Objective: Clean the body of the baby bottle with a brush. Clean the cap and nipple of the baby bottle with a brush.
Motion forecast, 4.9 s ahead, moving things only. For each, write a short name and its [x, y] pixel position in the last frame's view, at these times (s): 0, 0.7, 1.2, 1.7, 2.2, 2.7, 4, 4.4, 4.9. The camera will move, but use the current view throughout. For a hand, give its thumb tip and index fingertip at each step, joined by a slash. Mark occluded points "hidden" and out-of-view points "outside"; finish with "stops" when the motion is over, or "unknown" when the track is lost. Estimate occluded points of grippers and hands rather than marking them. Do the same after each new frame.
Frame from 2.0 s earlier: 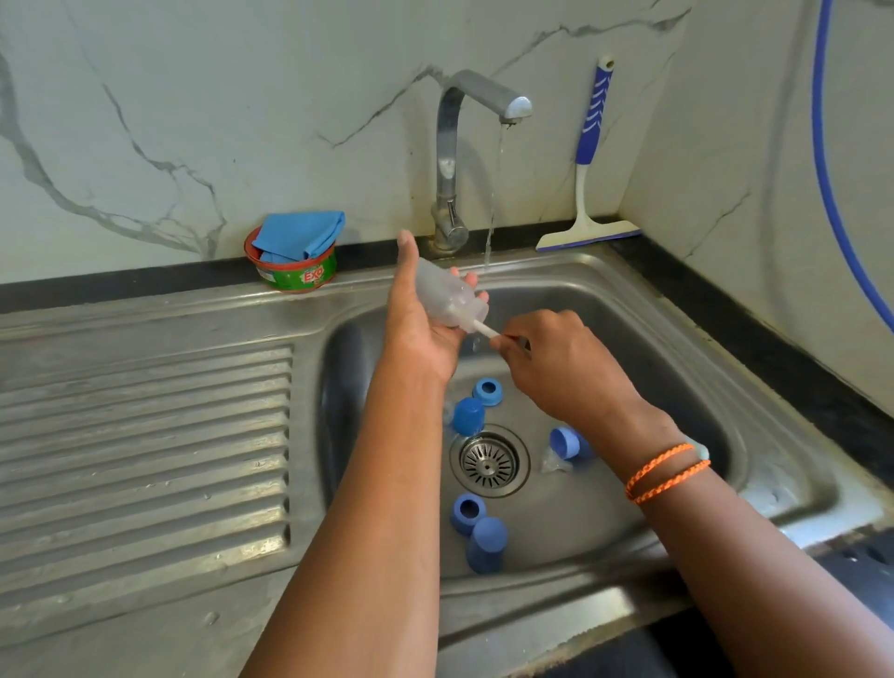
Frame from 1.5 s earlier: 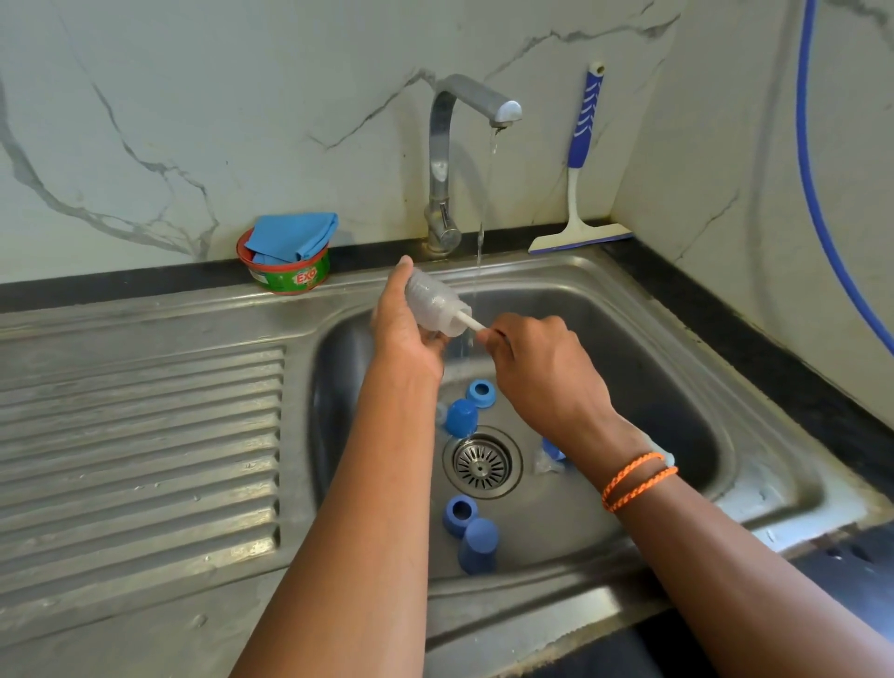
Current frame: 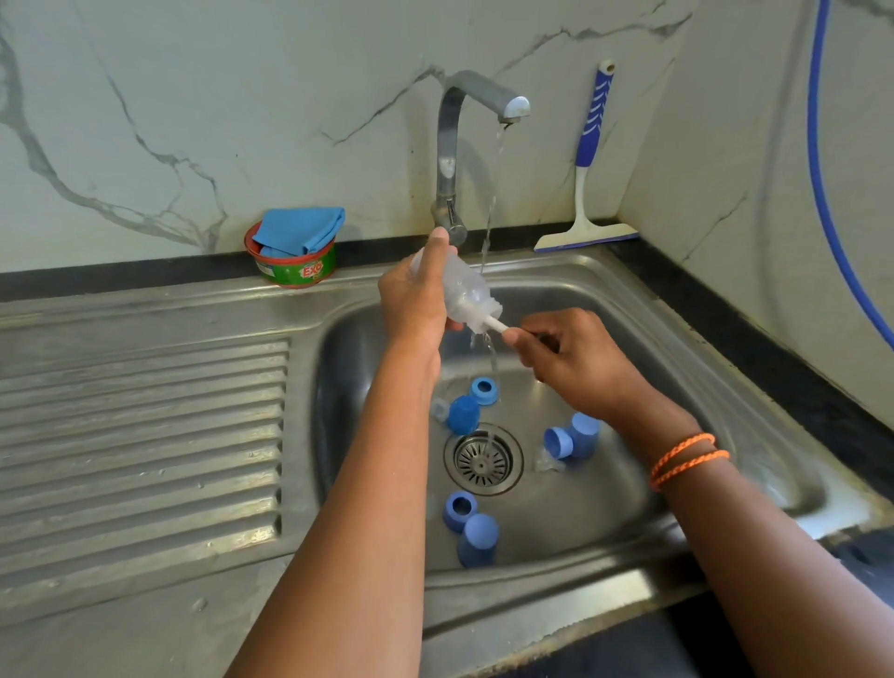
clear plastic baby bottle: [462, 289] [418, 295] [484, 293] [448, 238] [304, 295] [30, 367] outside outside hidden
white and grey bottle brush: [500, 327] [545, 316] [542, 293] [507, 314] [370, 301] [80, 357] outside [327, 300] [525, 340]
left hand: [439, 237]/[450, 255] [388, 261]/[395, 290] [487, 270]/[469, 294] [462, 236]/[436, 204] [319, 313]/[304, 244] [33, 383]/outside outside [254, 296]/[249, 287] [460, 395]/[473, 397]
right hand: [508, 328]/[531, 366] [541, 318]/[561, 331] [551, 301]/[559, 343] [518, 318]/[534, 354] [383, 309]/[411, 353] [108, 367]/[138, 417] outside/[39, 426] [348, 309]/[350, 349] [515, 362]/[542, 359]

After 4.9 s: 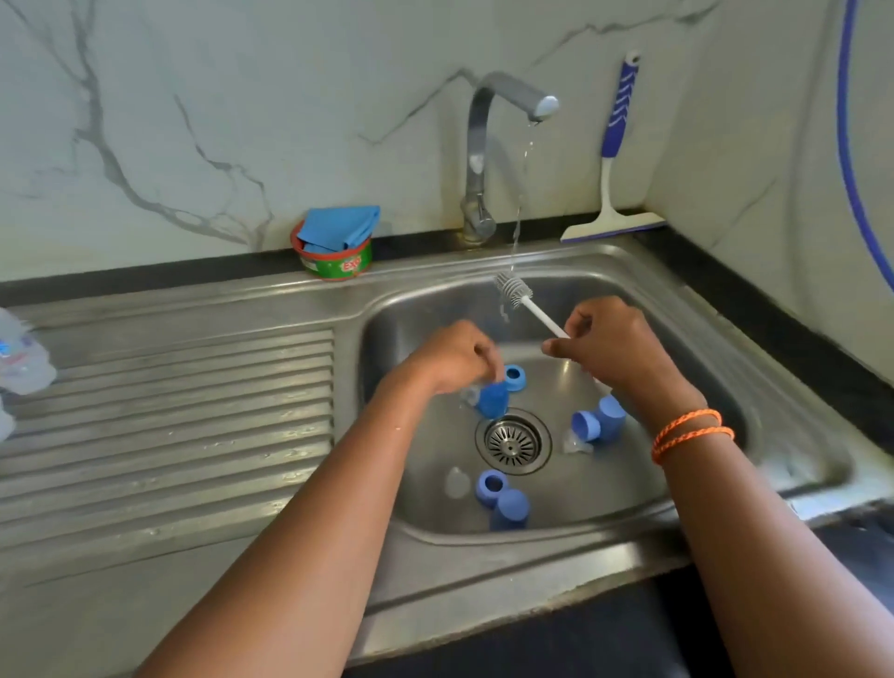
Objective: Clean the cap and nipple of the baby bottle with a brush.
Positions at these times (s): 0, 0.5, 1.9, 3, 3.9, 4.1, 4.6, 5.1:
white and grey bottle brush: [553, 326] [532, 331] [557, 266] [540, 280] [546, 273] [556, 266] [569, 271] [546, 283]
periwinkle blue bottle collar ring: [492, 486] [492, 487] [508, 258] [498, 268] [510, 263] [520, 260] [513, 247] [497, 250]
left hand: [491, 378]/[504, 380] [494, 492]/[491, 459] [493, 275]/[506, 258] [483, 261]/[499, 261] [494, 262]/[506, 257] [506, 261]/[518, 255] [497, 258]/[509, 253] [489, 259]/[504, 256]
right hand: [544, 347]/[570, 343] [529, 346]/[553, 345] [570, 281]/[578, 313] [554, 288]/[560, 317] [557, 281]/[561, 307] [567, 276]/[576, 308] [580, 282]/[589, 318] [557, 298]/[563, 328]

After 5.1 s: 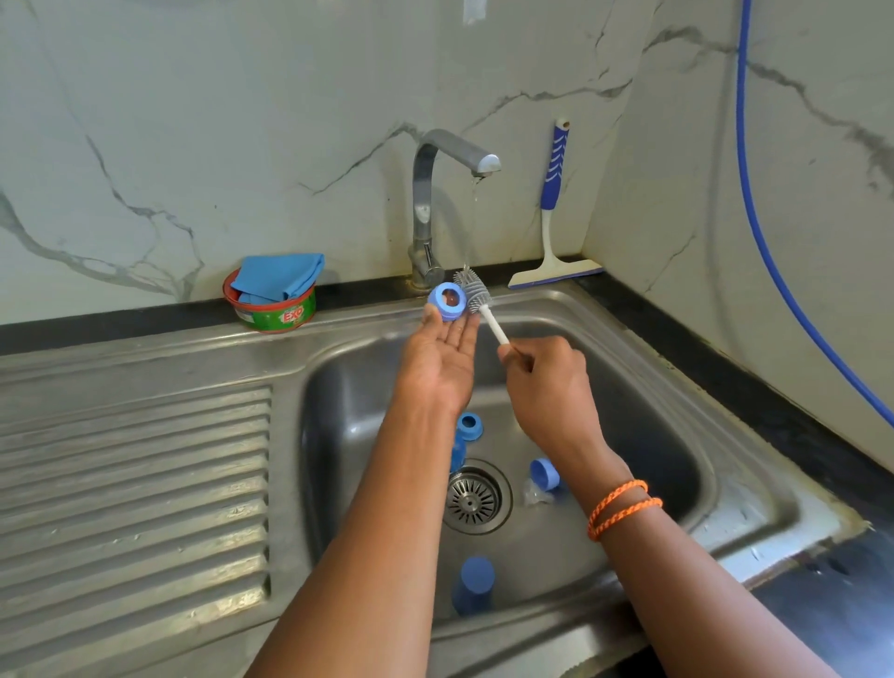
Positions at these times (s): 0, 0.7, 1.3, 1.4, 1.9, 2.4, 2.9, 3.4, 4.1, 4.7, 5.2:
periwinkle blue bottle collar ring: [447, 299] [458, 316] [456, 316] [435, 308] [432, 303] [449, 300] [457, 317] [450, 323] [442, 301] [443, 319] [442, 315]

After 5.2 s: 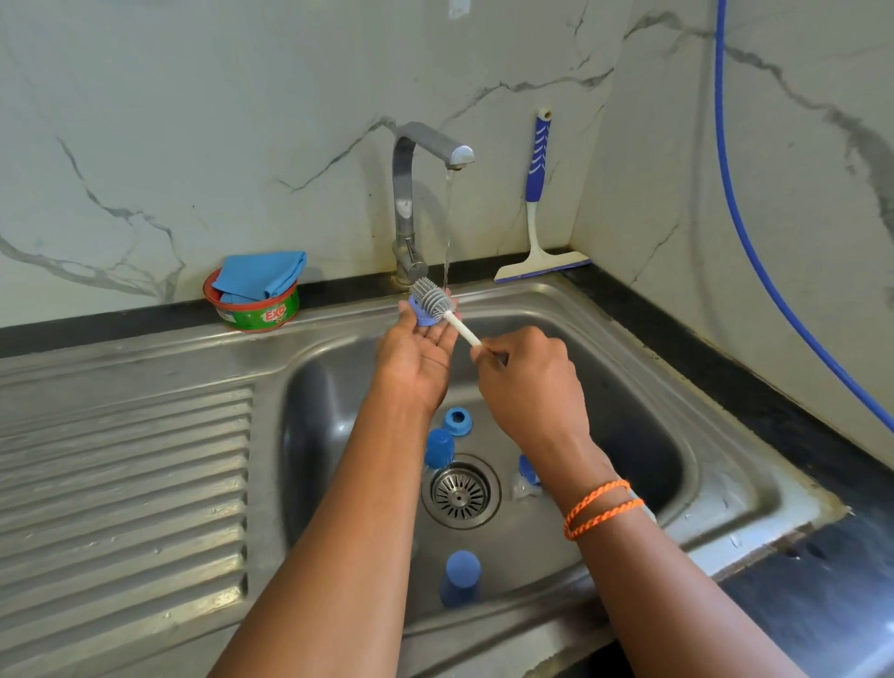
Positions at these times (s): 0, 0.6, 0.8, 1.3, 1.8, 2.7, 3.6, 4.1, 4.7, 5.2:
white and grey bottle brush: [469, 337] [498, 330] [485, 324] [478, 333] [488, 343] [521, 336] [493, 335] [503, 338] [498, 337] [493, 349]
periwinkle blue bottle collar ring: [425, 310] [433, 305] [445, 314] [435, 314] [423, 315] [459, 312] [438, 319] [438, 318] stops
left hand: [409, 305]/[432, 301] [418, 304]/[440, 306] [426, 307]/[445, 308] [420, 305]/[439, 304] [414, 299]/[427, 306] [461, 316]/[462, 308] [434, 297]/[438, 304] [433, 294]/[442, 311] [432, 302]/[437, 308] [433, 306]/[441, 304]
right hand: [485, 348]/[485, 375] [515, 339]/[511, 360] [499, 335]/[500, 356] [495, 342]/[495, 368] [503, 353]/[505, 377] [539, 346]/[530, 364] [507, 342]/[499, 343] [517, 338]/[516, 325] [517, 336]/[512, 337] [514, 353]/[505, 366]

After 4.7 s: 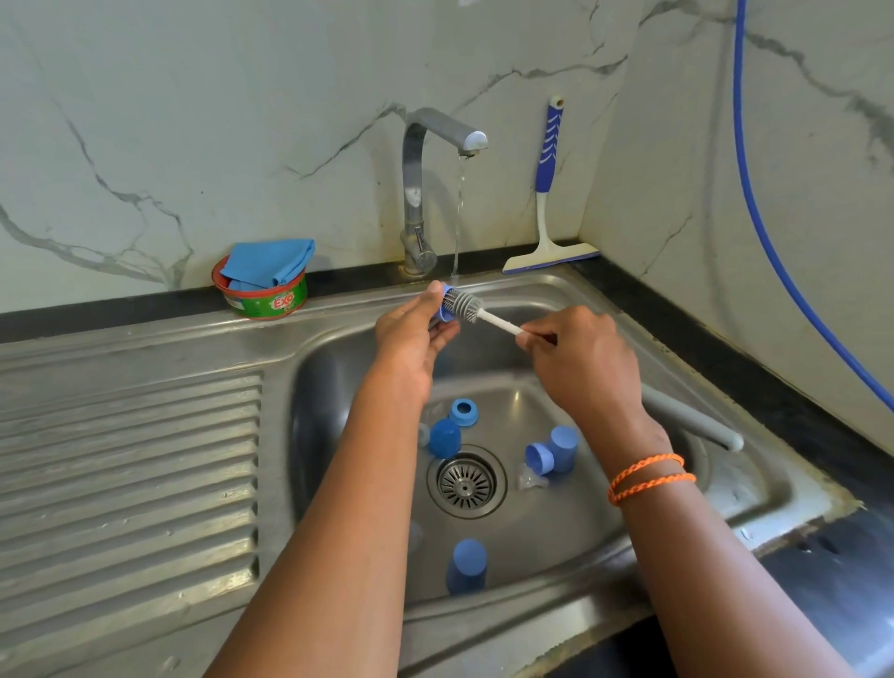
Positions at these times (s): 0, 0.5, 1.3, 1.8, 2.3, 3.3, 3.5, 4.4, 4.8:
white and grey bottle brush: [508, 327] [503, 339] [495, 327] [499, 327] [494, 333] [497, 331] [503, 320] [482, 326] [494, 315]
left hand: [442, 291]/[446, 297] [443, 295]/[450, 293] [435, 290]/[440, 299] [442, 291]/[444, 295] [438, 291]/[442, 293] [435, 285]/[435, 272] [441, 287]/[442, 291] [420, 283]/[432, 285] [439, 281]/[457, 292]
right hand: [528, 326]/[522, 327] [525, 343]/[515, 356] [511, 333]/[510, 348] [513, 332]/[513, 349] [507, 339]/[511, 366] [512, 334]/[510, 363] [516, 324]/[511, 356] [496, 333]/[501, 367] [505, 322]/[510, 358]

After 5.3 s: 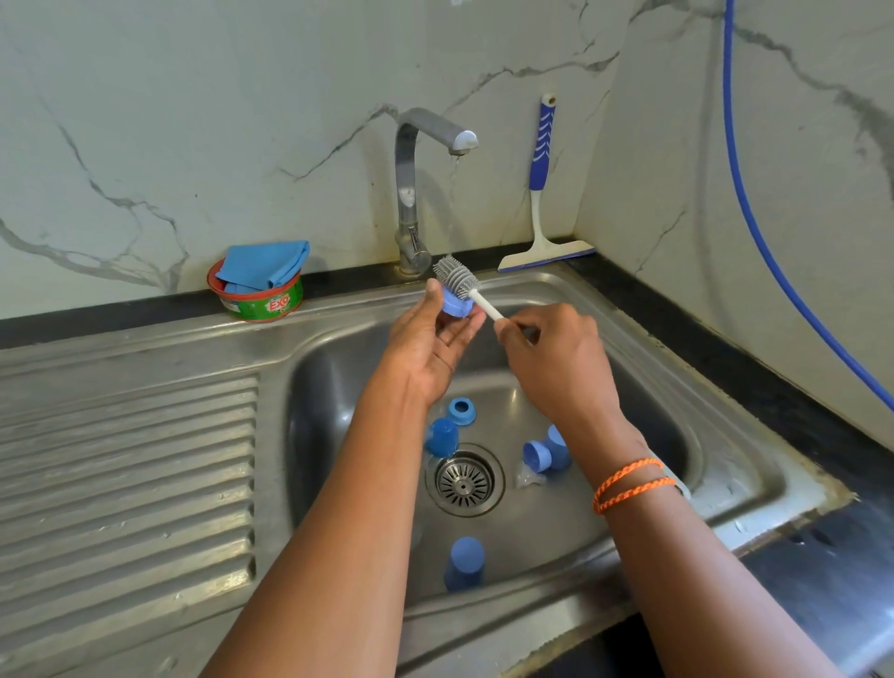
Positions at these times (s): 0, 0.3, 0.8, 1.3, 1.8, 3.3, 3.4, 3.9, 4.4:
white and grey bottle brush: [492, 312] [505, 316] [502, 311] [487, 319] [483, 309] [481, 325] [478, 324] [486, 326] [517, 322]
periwinkle blue bottle collar ring: [457, 301] [456, 305] [446, 295] [425, 291] [455, 302] [457, 301] [458, 294] [454, 293] [422, 304]
left hand: [439, 286]/[457, 293] [443, 285]/[462, 276] [428, 280]/[446, 289] [406, 283]/[422, 281] [442, 284]/[452, 286] [455, 288]/[467, 301] [455, 286]/[474, 298] [441, 285]/[453, 282] [448, 298]/[432, 275]
right hand: [504, 318]/[507, 352] [519, 322]/[521, 350] [515, 316]/[517, 352] [502, 325]/[507, 358] [493, 313]/[496, 348] [500, 337]/[501, 358] [495, 337]/[487, 364] [499, 338]/[496, 368] [529, 329]/[536, 351]

